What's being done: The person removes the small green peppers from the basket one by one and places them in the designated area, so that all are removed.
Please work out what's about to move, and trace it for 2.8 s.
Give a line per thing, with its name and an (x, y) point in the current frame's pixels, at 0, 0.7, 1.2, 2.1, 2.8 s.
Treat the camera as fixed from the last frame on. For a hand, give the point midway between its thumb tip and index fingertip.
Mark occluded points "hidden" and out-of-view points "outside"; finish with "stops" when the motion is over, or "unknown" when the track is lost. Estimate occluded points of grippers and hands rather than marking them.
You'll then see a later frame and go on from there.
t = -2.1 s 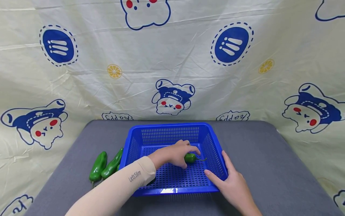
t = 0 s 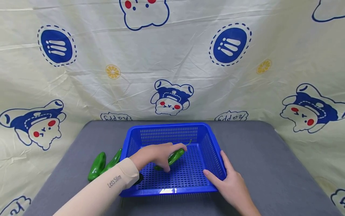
small green pepper: (172, 158) (140, 140) (108, 144) (114, 163) (110, 162)
left hand: (184, 160) (158, 137) (127, 139) (130, 157) (127, 156)

